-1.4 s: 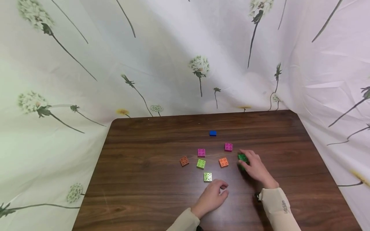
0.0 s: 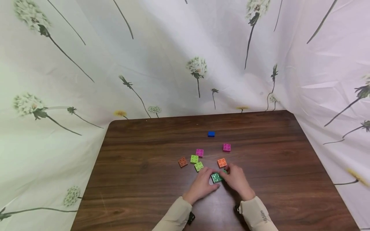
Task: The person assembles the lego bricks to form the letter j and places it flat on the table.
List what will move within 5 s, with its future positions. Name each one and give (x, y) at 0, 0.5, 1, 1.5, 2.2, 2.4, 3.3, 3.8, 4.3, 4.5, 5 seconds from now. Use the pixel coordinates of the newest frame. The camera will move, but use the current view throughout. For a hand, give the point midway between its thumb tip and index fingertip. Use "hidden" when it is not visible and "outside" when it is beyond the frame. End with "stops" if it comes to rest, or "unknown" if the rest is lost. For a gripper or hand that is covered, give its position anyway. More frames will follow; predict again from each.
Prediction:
long dark green lego brick: (219, 176) (216, 176) (212, 172) stops
lime green square lego brick: (199, 166) (196, 164) (192, 161) (192, 161) (192, 161) (193, 162) (195, 164) (196, 169) stops
left hand: (211, 179) (206, 177) (201, 173) (201, 173) (201, 172) (196, 167) (189, 164) (191, 169) stops
right hand: (215, 171) (211, 171) (207, 172) stops

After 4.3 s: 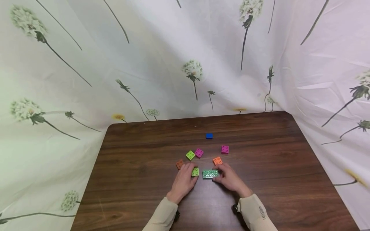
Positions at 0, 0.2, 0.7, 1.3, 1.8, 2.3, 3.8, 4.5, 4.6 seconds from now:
lime green square lego brick: (195, 172) (195, 171) (195, 171) (201, 174) stops
left hand: (190, 172) (190, 171) (190, 170) (197, 174) stops
right hand: (206, 174) (205, 174) (205, 174) (205, 174) (205, 174) (205, 174) (212, 165) (208, 162) (209, 163)

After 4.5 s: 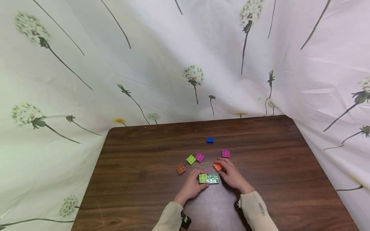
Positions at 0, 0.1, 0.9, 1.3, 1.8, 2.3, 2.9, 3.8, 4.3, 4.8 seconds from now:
orange square lego brick: (217, 167) (218, 167) (223, 169) (223, 170) (222, 172) (221, 174) (220, 177) stops
right hand: (209, 167) (210, 167) (213, 169) (213, 169) (211, 172) (210, 174) (209, 177) (208, 179) stops

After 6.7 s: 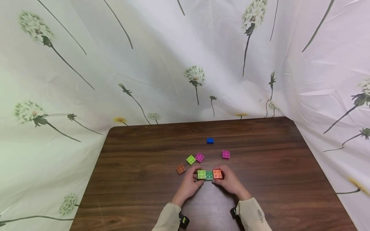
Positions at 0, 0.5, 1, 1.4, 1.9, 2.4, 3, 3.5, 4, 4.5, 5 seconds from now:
brown square lego brick: (180, 169) (180, 169) (180, 169) (181, 170) (181, 170) (180, 169) (191, 164) (206, 168) (216, 173) stops
left hand: (195, 175) (187, 171) (175, 169) (175, 170) (175, 170) (174, 170) (184, 164) (199, 168) (209, 174) stops

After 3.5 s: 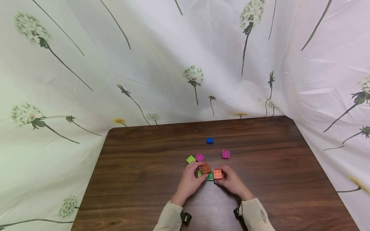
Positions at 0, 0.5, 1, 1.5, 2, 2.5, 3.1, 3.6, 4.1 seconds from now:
brown square lego brick: (206, 169) (217, 173) stops
left hand: (199, 169) (209, 174) stops

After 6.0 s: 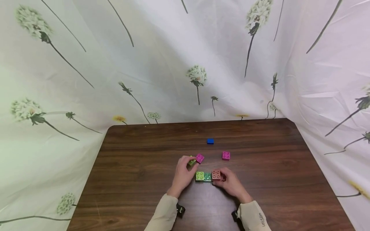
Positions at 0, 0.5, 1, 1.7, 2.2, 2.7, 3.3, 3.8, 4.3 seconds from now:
lime green square lego brick: (191, 162) (191, 162) (190, 161) (189, 162) (188, 161) (188, 161) (204, 166) (213, 170) (216, 173)
left hand: (190, 162) (183, 161) (185, 161) (183, 162) (182, 161) (182, 161) (198, 165) (207, 171) (209, 173)

